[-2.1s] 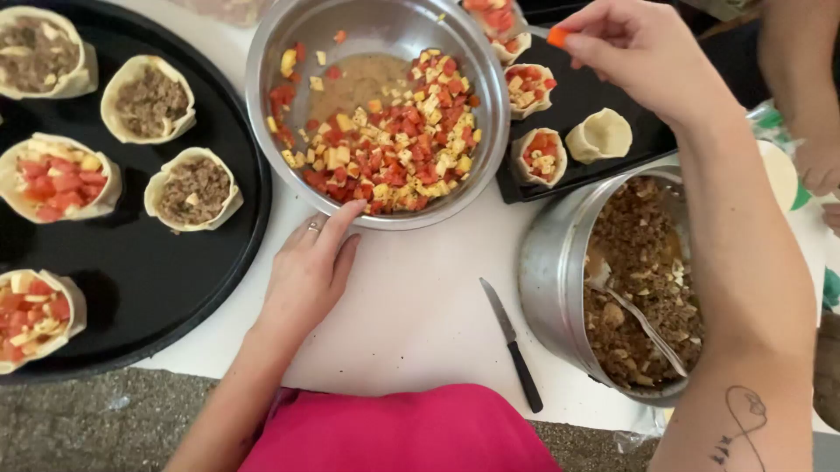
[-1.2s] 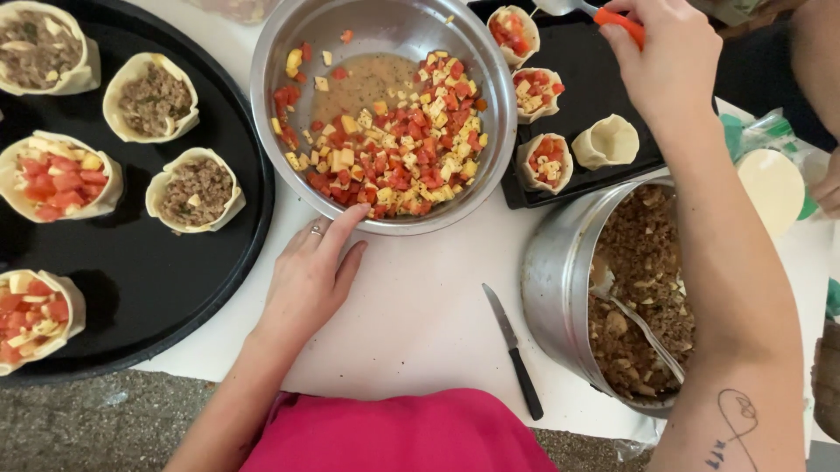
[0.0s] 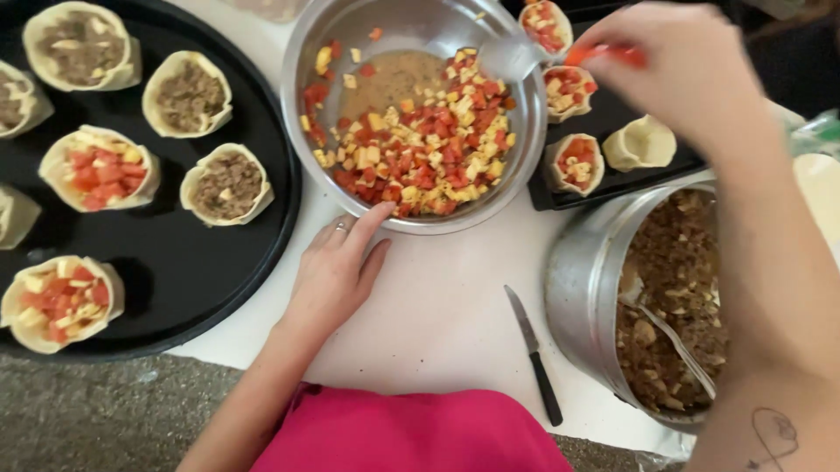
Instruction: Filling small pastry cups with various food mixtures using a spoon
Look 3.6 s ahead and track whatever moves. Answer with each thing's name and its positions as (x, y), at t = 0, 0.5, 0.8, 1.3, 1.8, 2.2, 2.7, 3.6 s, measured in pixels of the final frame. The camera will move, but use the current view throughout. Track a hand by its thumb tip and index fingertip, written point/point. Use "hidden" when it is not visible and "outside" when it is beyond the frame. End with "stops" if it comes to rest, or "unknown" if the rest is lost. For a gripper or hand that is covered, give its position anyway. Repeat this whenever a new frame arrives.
orange-handled metal spoon: (567, 56) (406, 124) (451, 112) (571, 94) (629, 91) (626, 86) (631, 94) (402, 119)
right hand: (589, 60)/(580, 55) (414, 121)/(410, 121) (461, 114)/(457, 113) (594, 99)/(578, 92) (643, 98)/(640, 90) (635, 82)/(642, 87) (646, 91)/(653, 94) (407, 118)/(404, 116)

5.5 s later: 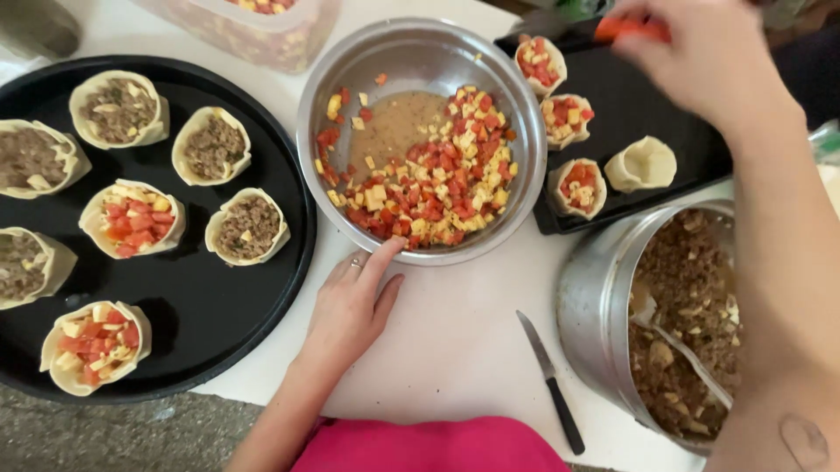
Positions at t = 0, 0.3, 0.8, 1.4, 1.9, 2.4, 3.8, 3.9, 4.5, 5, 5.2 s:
orange-handled metal spoon: (600, 29) (496, 199) (496, 199) (496, 199) (503, 199) (511, 228) (494, 187) (476, 139) (511, 124) (771, 390) outside
steel bowl of tomato and cheese: (421, 142) (421, 142) (421, 142) (421, 142) (421, 142) (418, 149) (419, 128) (399, 81) (341, 54) (285, 29) (285, 29)
clear plastic tub of diced ham and cheese: (249, 20) (249, 20) (249, 20) (249, 20) (249, 20) (249, 20) outside outside (250, 169) (414, 284) (410, 274)
left hand: (398, 279)/(397, 240) (398, 281)/(399, 240) (399, 281)/(401, 237) (379, 279)/(355, 234) (380, 267)/(377, 241) (379, 259)/(372, 240) outside outside (91, 264)/(125, 230) (340, 316)/(346, 317) (326, 316)/(346, 260)
right hand: (624, 40)/(616, 22) (520, 150)/(514, 144) (536, 37)/(540, 5) (517, 178)/(538, 174) (567, 281)/(525, 232) (525, 327)/(525, 272) (465, 200)/(470, 212) (446, 157)/(454, 171) (513, 153)/(477, 136) (803, 457)/(771, 388) outside

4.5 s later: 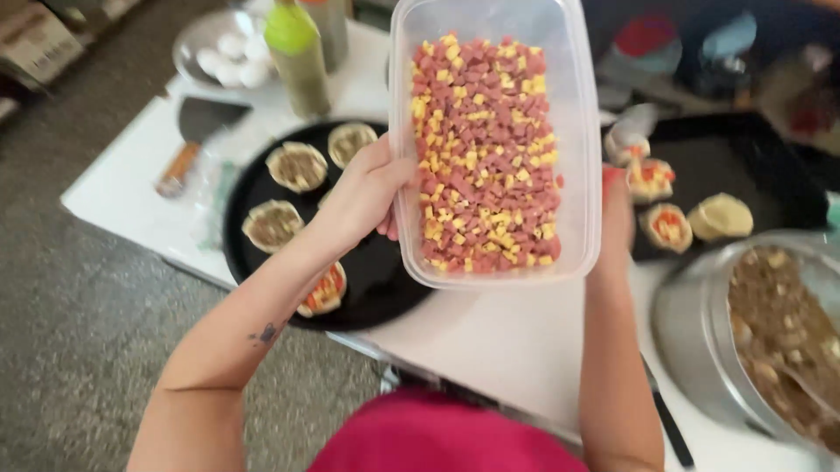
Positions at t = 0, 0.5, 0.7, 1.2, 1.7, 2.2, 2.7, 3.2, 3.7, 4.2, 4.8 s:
orange-handled metal spoon: (614, 165) outside outside (612, 188) (602, 228) (675, 202) (782, 182) (800, 195) (777, 180) (661, 187) (613, 234)
steel bowl of tomato and cheese: (498, 127) (473, 111) stops
clear plastic tub of diced ham and cheese: (492, 147) (549, 259) (542, 256) (576, 253) (599, 252) (602, 254) (596, 249) (600, 248) (596, 245) (600, 246) (603, 248)
left hand: (415, 180)/(424, 171) (501, 266)/(500, 272) (490, 265)/(496, 240) (522, 265)/(502, 225) (553, 263)/(527, 229) (592, 149)/(591, 123) (572, 148)/(570, 148) stops
right hand: (623, 174)/(591, 169) outside outside (623, 176)/(627, 189) (619, 230)/(612, 217) (707, 204)/(688, 196) (801, 188)/(786, 176) (818, 199)/(804, 188) (798, 168)/(783, 170) (682, 180)/(677, 172) (637, 227)/(622, 221)

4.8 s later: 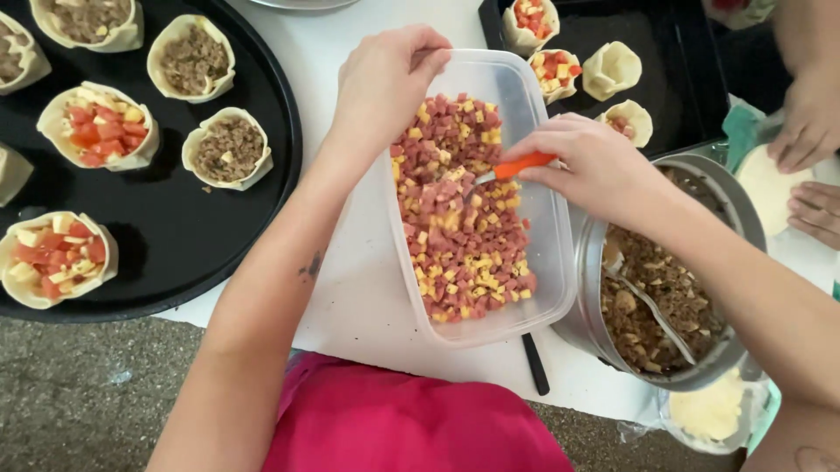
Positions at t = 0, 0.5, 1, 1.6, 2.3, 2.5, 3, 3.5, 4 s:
orange-handled metal spoon: (496, 173) (620, 140) (704, 121) (688, 109) (466, 148) (475, 170) (560, 157) (612, 139) (706, 120)
right hand: (518, 174)/(504, 163) (644, 151)/(627, 127) (722, 135)/(714, 117) (721, 106)/(700, 104) (499, 140)/(497, 136) (498, 165)/(490, 165) (588, 164)/(569, 144) (637, 150)/(629, 130) (723, 131)/(721, 120)

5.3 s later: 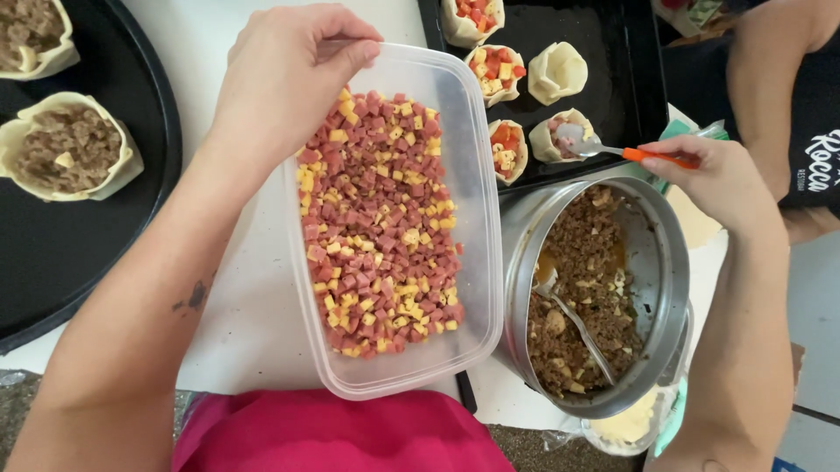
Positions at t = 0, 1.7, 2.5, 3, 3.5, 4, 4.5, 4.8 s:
orange-handled metal spoon: (623, 153) (423, 243) (423, 243) (423, 243) (416, 246) (530, 368) (690, 420) (659, 404)
small metal tray of cheese with plastic wrap: (630, 417) (630, 417) (655, 382) (654, 418) (614, 423) (646, 407) stops
right hand: (647, 162)/(642, 154) (708, 380)/(702, 380) (699, 416)/(706, 412) (691, 415)/(690, 404) (462, 277)/(453, 254) (590, 426)/(563, 383) (701, 437)/(690, 416) (672, 422)/(663, 408)

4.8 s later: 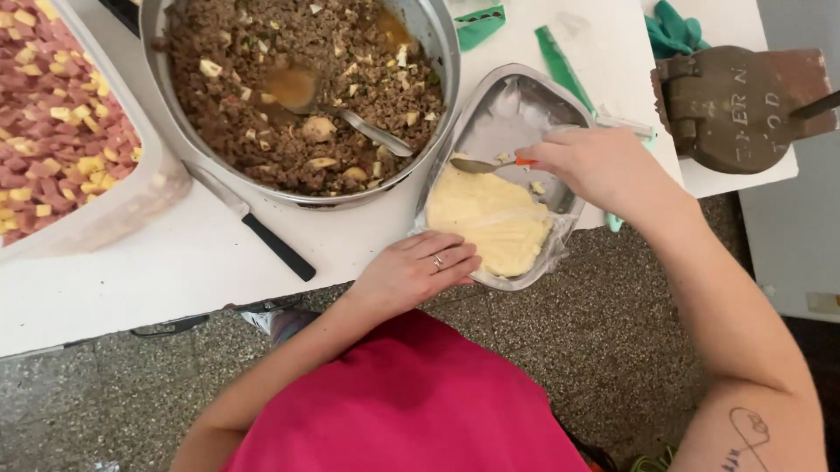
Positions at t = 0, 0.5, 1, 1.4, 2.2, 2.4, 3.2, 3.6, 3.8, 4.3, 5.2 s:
orange-handled metal spoon: (517, 161) (593, 195) (543, 163) (551, 136) (551, 154) (585, 134) (578, 74) outside outside outside outside
clear plastic tub of diced ham and cheese: (63, 128) (63, 128) (63, 128) (63, 128) (63, 128) (63, 128) (63, 128) (63, 128) (63, 128) (63, 128) (38, 91)
small metal tray of cheese with plastic wrap: (508, 177) (512, 176) (498, 168) (501, 169) (500, 166) (500, 171) (486, 194) stops
left hand: (475, 277)/(475, 260) (473, 280)/(478, 259) (496, 276)/(487, 259) (468, 242)/(472, 236) (438, 241)/(441, 233) (437, 242)/(437, 232) (195, 316)/(215, 297) outside outside outside outside
right hand: (536, 170)/(528, 164) (635, 198)/(602, 187) (563, 168)/(548, 158) (564, 145)/(552, 132) (568, 167)/(548, 154) (599, 141)/(581, 131) (595, 96)/(580, 63) outside outside outside outside

